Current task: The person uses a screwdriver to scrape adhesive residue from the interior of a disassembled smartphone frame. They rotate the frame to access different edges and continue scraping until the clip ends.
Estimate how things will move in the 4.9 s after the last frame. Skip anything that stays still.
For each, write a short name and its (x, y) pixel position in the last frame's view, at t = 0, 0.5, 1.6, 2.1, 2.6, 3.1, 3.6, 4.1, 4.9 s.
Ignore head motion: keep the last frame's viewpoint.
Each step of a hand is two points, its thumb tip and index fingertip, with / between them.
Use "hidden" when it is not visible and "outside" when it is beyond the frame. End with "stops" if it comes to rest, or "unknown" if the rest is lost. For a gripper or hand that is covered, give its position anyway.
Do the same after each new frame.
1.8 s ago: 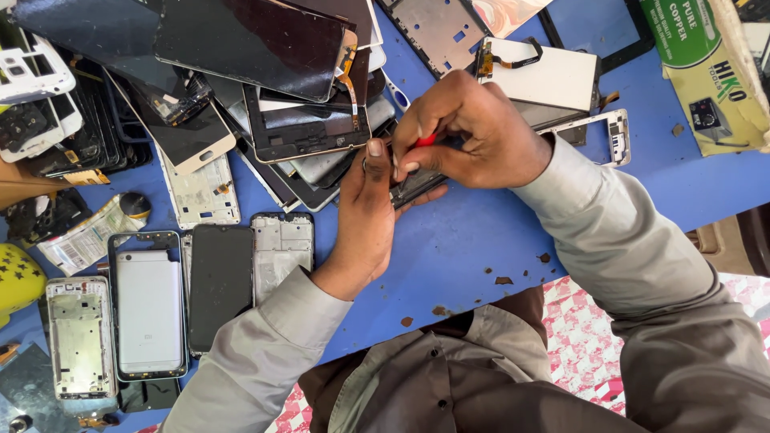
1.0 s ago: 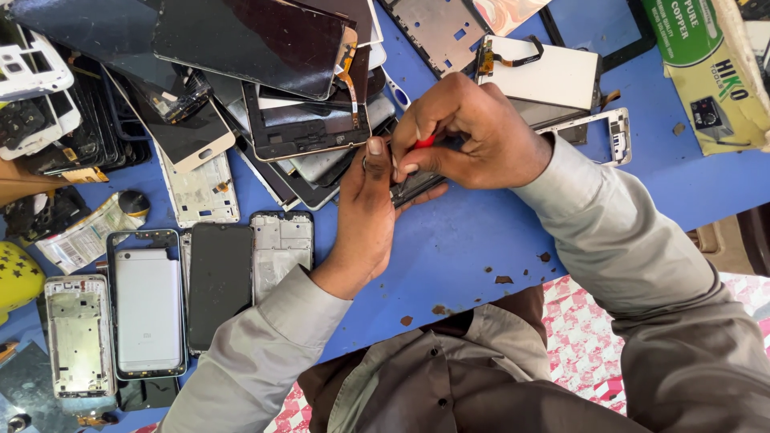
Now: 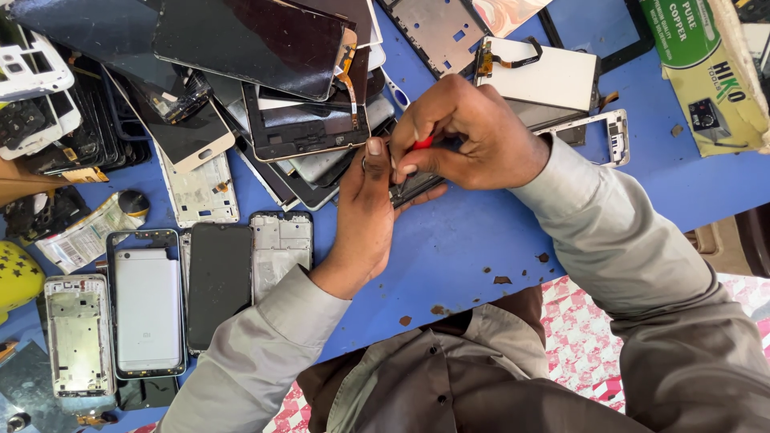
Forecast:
red and black screwdriver: (422, 143) (423, 142) (423, 144) (426, 138) (429, 134) (434, 130) (429, 136) (423, 145) (425, 143)
right hand: (406, 158)/(430, 125) (406, 161)/(431, 125) (409, 159)/(434, 123) (410, 153)/(435, 119) (411, 152)/(436, 117) (414, 146)/(443, 111) (412, 150)/(436, 117) (409, 160)/(430, 126) (405, 158)/(431, 125)

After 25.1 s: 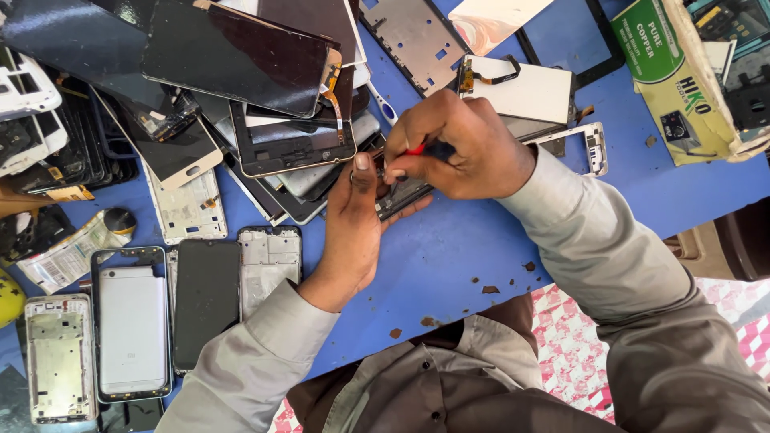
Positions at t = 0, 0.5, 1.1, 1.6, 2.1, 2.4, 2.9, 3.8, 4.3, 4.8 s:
red and black screwdriver: (414, 150) (415, 145) (411, 157) (412, 158) (412, 157) (416, 149) (416, 150) (414, 154) (413, 158) (437, 129)
right hand: (389, 168)/(420, 131) (387, 159)/(420, 124) (388, 177)/(416, 142) (388, 181)/(417, 144) (390, 177)/(415, 143) (386, 166)/(419, 130) (388, 168)/(421, 132) (387, 174)/(418, 140) (388, 181)/(410, 148) (411, 146)/(442, 127)

